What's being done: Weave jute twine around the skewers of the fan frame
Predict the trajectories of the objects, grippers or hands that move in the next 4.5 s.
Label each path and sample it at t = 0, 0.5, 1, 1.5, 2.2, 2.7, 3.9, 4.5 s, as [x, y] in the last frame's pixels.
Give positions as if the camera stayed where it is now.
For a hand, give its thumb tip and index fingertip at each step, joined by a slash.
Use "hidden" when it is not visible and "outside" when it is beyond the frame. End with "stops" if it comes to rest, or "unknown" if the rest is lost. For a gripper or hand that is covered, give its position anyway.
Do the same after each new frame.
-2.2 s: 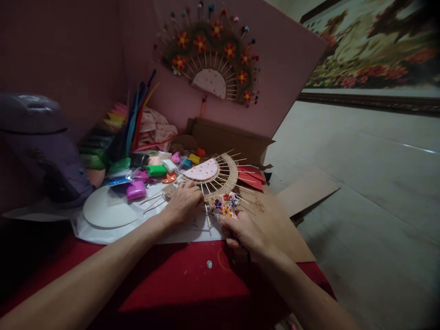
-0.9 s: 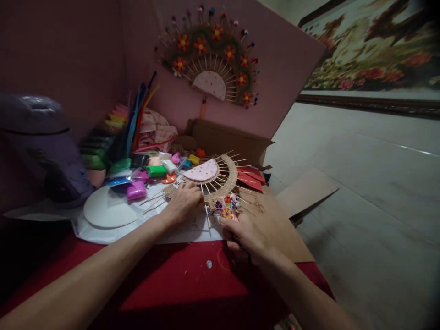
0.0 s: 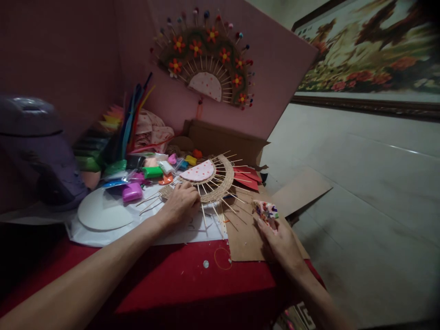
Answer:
floral-patterned hot glue gun: [267, 214] [256, 213] [259, 215] stops
left hand: [197, 201]/[197, 205] [196, 200]/[197, 204] [197, 197]/[197, 202] [201, 197]/[198, 201] [203, 201]/[199, 203] [201, 201]/[200, 204] [200, 201]/[208, 201] [197, 198]/[204, 202]
right hand: [257, 219]/[259, 223] [255, 217]/[258, 213] [216, 202]/[213, 201] [208, 188]/[202, 190] [212, 189]/[202, 193] [202, 199]/[202, 197] [206, 196]/[206, 195] [209, 192]/[202, 197]

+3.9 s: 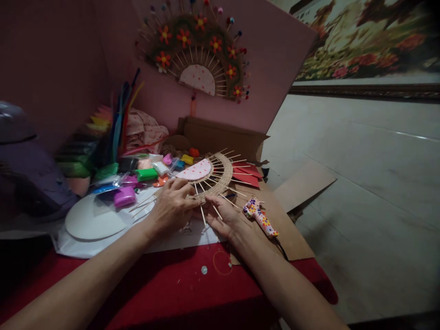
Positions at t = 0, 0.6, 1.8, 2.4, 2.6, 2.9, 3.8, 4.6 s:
left hand: [195, 203]/[204, 203] [192, 201]/[200, 204] [193, 185]/[197, 198] [198, 196]/[201, 195] [197, 195]/[199, 190] [190, 188]/[191, 183] [186, 191]/[188, 194] [188, 197]/[194, 200]
right hand: [203, 197]/[202, 196] [206, 193]/[198, 198] [206, 194]/[197, 201] [208, 193]/[199, 200] [208, 195]/[197, 203] [204, 202]/[193, 210] [204, 201]/[197, 209] [206, 198]/[197, 206]

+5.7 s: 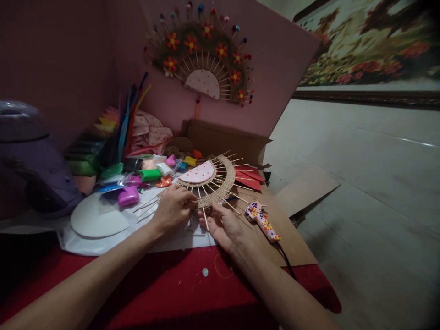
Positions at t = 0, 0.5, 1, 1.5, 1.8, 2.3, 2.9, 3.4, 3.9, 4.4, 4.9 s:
loose strand of jute twine: hidden hidden hidden hidden hidden hidden [224, 223] [234, 224] [235, 209] [229, 225] [226, 225]
left hand: [192, 202]/[197, 204] [190, 187]/[187, 200] [193, 194]/[192, 199] [193, 192]/[193, 199] [194, 191]/[191, 200] [217, 228]/[209, 220] [204, 223]/[212, 226] [209, 216]/[207, 221] [199, 194]/[189, 208] [181, 182]/[176, 204] [178, 176]/[179, 189]
right hand: [209, 201]/[205, 202] [213, 200]/[205, 201] [213, 205]/[212, 200] [215, 204]/[218, 209] [218, 199]/[217, 206] [220, 197]/[216, 203] [244, 220]/[234, 225] [244, 208]/[245, 219] [248, 179]/[247, 189] [231, 196]/[229, 206] [229, 195]/[228, 194]

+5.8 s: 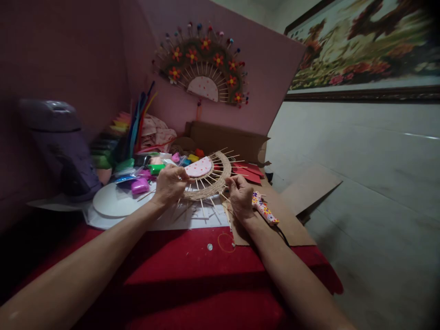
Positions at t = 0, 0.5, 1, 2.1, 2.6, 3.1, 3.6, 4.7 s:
loose strand of jute twine: [228, 207] [226, 208] [224, 203] [220, 190] [229, 204] [226, 201] [218, 189] [218, 190]
left hand: [192, 177]/[189, 180] [198, 183]/[199, 186] [205, 199]/[206, 198] [212, 190]/[210, 192] [208, 176]/[203, 187] [211, 180]/[206, 189] [211, 175]/[212, 187] [217, 184]/[215, 188]
right hand: [227, 178]/[228, 186] [223, 183]/[221, 181] [223, 183]/[219, 183] [222, 183]/[218, 183] [229, 179]/[227, 176] [224, 182]/[223, 181] [221, 185]/[218, 183] [221, 183]/[218, 183]

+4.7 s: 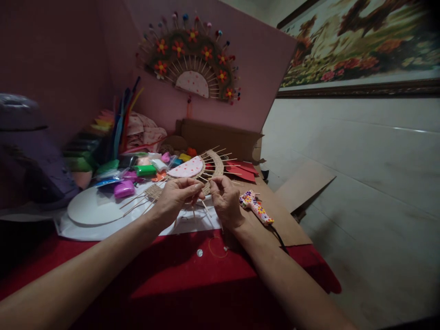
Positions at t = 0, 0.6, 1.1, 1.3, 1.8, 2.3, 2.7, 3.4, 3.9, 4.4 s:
loose strand of jute twine: [208, 191] [203, 191] [207, 192] [204, 191] [204, 192] [202, 190] [203, 191] [202, 191] [198, 189] [205, 189]
left hand: [205, 185]/[204, 189] [206, 186]/[201, 193] [205, 188]/[199, 194] [204, 185]/[199, 192] [202, 184]/[201, 188] [201, 184]/[200, 188] [202, 184]/[202, 187] [201, 184]/[201, 188] [195, 179]/[196, 180] [194, 177]/[196, 178]
right hand: [211, 184]/[208, 183] [207, 189]/[202, 189] [210, 183]/[208, 185] [207, 187]/[204, 186] [207, 187]/[205, 190] [205, 189]/[201, 189] [206, 190]/[204, 193] [204, 190]/[201, 191] [203, 191]/[201, 194] [210, 187]/[208, 192]

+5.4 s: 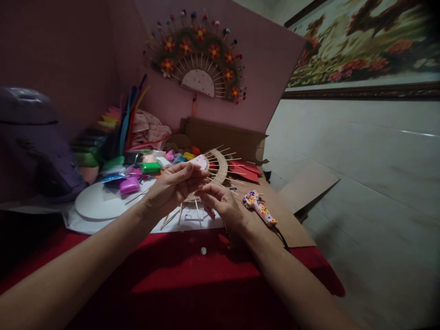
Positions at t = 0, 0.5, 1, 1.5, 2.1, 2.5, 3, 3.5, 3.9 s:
loose strand of jute twine: [202, 185] [220, 206] [219, 205] [212, 197] [204, 188] [201, 188] [211, 191] [220, 206] [209, 190]
left hand: [196, 166]/[199, 169] [193, 198]/[194, 193] [191, 198]/[195, 200] [200, 199]/[196, 198] [203, 174]/[198, 176] [204, 172]/[201, 183] [209, 185]/[209, 189] [203, 172]/[197, 196] [207, 189]/[205, 189]
right hand: [202, 193]/[199, 196] [218, 182]/[216, 186] [217, 181]/[215, 185] [212, 185]/[211, 190] [209, 187]/[206, 191] [201, 192]/[203, 199] [213, 182]/[214, 187] [224, 178]/[223, 192] [212, 182]/[212, 187]

